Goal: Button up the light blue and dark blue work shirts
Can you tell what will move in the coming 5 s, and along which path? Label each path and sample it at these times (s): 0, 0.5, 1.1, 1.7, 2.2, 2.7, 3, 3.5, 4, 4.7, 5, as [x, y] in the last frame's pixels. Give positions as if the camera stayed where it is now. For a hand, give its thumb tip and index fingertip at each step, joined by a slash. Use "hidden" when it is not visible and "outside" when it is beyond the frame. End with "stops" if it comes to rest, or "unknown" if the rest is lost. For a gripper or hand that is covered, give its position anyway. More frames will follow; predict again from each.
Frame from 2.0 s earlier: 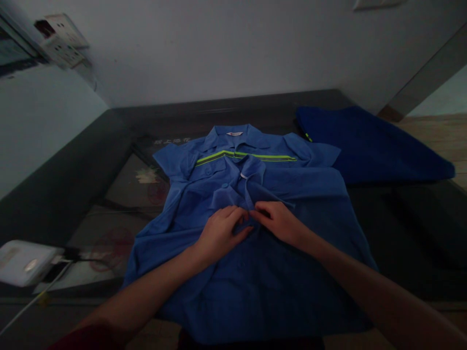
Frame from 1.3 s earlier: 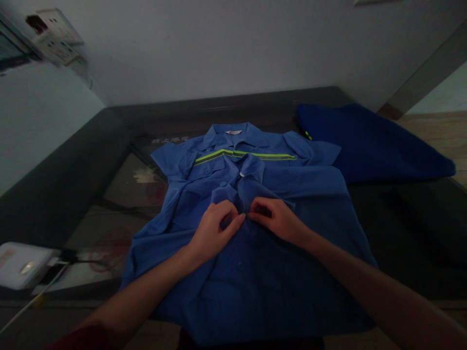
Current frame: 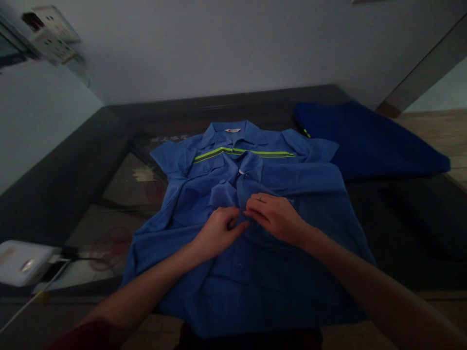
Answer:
left hand: [248, 222]/[237, 230] [246, 218]/[233, 227] [246, 223]/[243, 231] [241, 214]/[240, 215] [249, 239]/[233, 241] [253, 217]/[249, 224] [249, 214]/[246, 221] [250, 215]/[247, 224] [249, 214]/[247, 223] [253, 230]/[238, 234] [250, 230]/[237, 234]
right hand: [245, 213]/[248, 215] [246, 211]/[246, 213] [246, 214]/[243, 217] [265, 195]/[262, 194] [268, 188]/[269, 186] [275, 181]/[270, 173] [253, 217]/[257, 220] [249, 221]/[255, 220] [247, 223]/[255, 222] [248, 224]/[259, 228] [249, 224]/[256, 229]

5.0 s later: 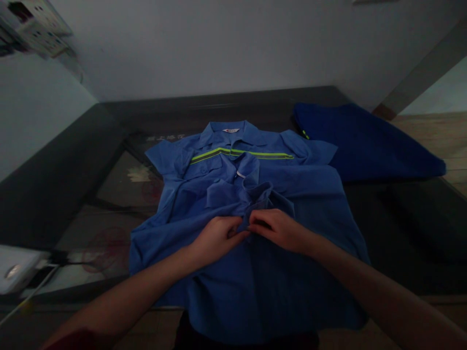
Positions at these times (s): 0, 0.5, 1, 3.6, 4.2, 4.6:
light blue work shirt: [244, 209] [244, 209] [244, 208] [226, 205] [133, 160] [52, 122]
left hand: [248, 233]/[235, 238] [249, 228]/[234, 235] [249, 225]/[235, 232] [149, 121]/[156, 130] unknown
right hand: [247, 228]/[254, 233] [248, 226]/[257, 233] [250, 222]/[252, 226] [316, 192]/[309, 187] [303, 199]/[297, 197] [296, 203]/[291, 200]

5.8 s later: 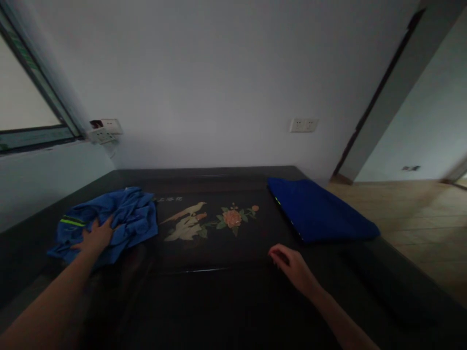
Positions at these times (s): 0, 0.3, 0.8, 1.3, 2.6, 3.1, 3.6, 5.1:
dark blue work shirt: [315, 211] [315, 211] [315, 211] [311, 210] [228, 280] [219, 202] [225, 258] [228, 278]
left hand: [126, 223]/[113, 214] [135, 214]/[128, 205] [148, 233]/[156, 227] [148, 235]/[158, 227] [179, 228]/[179, 222] [210, 127]/[212, 119] outside [139, 257]/[148, 242]
right hand: [272, 253]/[270, 257] [279, 243]/[275, 243] [294, 222]/[294, 211] [293, 213]/[293, 209] outside [218, 256]/[221, 242] [267, 242]/[262, 236] [303, 252]/[296, 243]

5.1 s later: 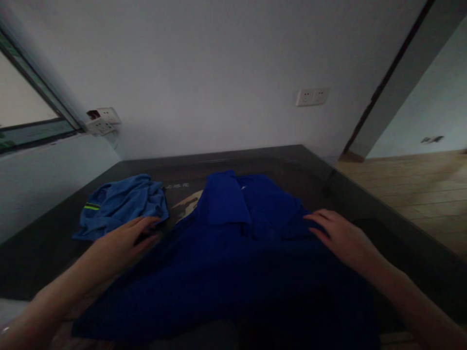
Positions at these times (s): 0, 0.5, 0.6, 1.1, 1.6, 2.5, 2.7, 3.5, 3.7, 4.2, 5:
dark blue work shirt: [237, 253] [238, 254] [235, 253] [234, 252] [238, 250] [244, 247] [244, 246] [240, 226] [240, 231] [243, 241] [244, 236]
left hand: [153, 237]/[159, 224] [206, 204]/[213, 202] [165, 186]/[170, 184] [122, 195]/[127, 179] [207, 204]/[203, 204] [202, 267]/[204, 268] [200, 344]/[218, 293] [195, 230]/[192, 237] [192, 235]/[185, 245] [201, 260]/[204, 262] [185, 269]/[190, 278]
right hand: [312, 228]/[304, 219] [272, 215]/[269, 215] [293, 194]/[293, 196] [332, 189]/[334, 180] [264, 196]/[266, 193] [306, 272]/[307, 277] [310, 338]/[294, 296] [279, 278]/[269, 263] [307, 278]/[298, 288] [347, 295]/[346, 304] [316, 286]/[305, 285]

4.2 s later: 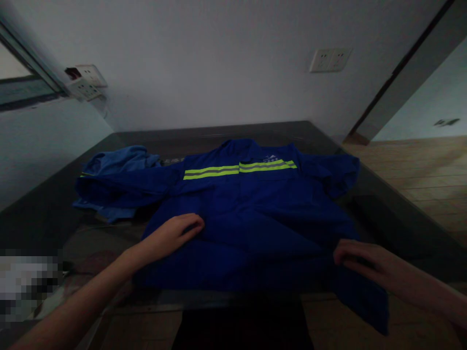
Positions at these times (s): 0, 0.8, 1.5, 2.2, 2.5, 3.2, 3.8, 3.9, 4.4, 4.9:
left hand: [202, 227]/[204, 229] [185, 234]/[191, 243] [228, 200]/[230, 204] [238, 175]/[238, 176] [240, 174]/[238, 176] [238, 173]/[238, 175] [240, 169]/[239, 171] [239, 169]/[240, 172] [239, 174]/[240, 176] [237, 175]/[239, 177]
right hand: [339, 259]/[336, 267] [309, 252]/[299, 251] [270, 191]/[271, 196] [244, 175]/[242, 174] [243, 176]/[242, 174] [242, 174]/[244, 177] [242, 167]/[244, 169] [242, 168]/[245, 170] [241, 172]/[242, 173] [242, 175]/[242, 176]

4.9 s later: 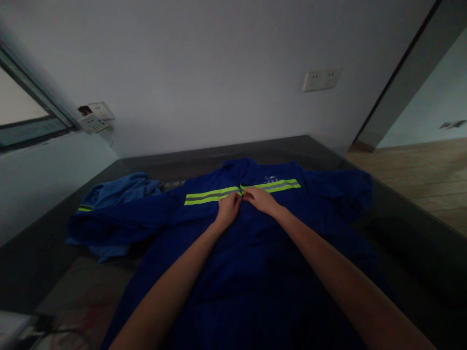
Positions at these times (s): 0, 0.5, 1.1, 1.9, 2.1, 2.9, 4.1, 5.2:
left hand: [239, 199]/[241, 201] [241, 199]/[240, 202] [239, 198]/[239, 202] [239, 197]/[238, 202] [239, 197]/[240, 201] [239, 198]/[239, 201] [239, 197]/[241, 199] [221, 184]/[223, 186]
right hand: [244, 199]/[244, 200] [243, 196]/[245, 197] [245, 193]/[248, 195] [245, 198]/[243, 198] [245, 197]/[244, 198] [244, 197]/[243, 198] [246, 199]/[243, 197] [261, 182]/[259, 182]

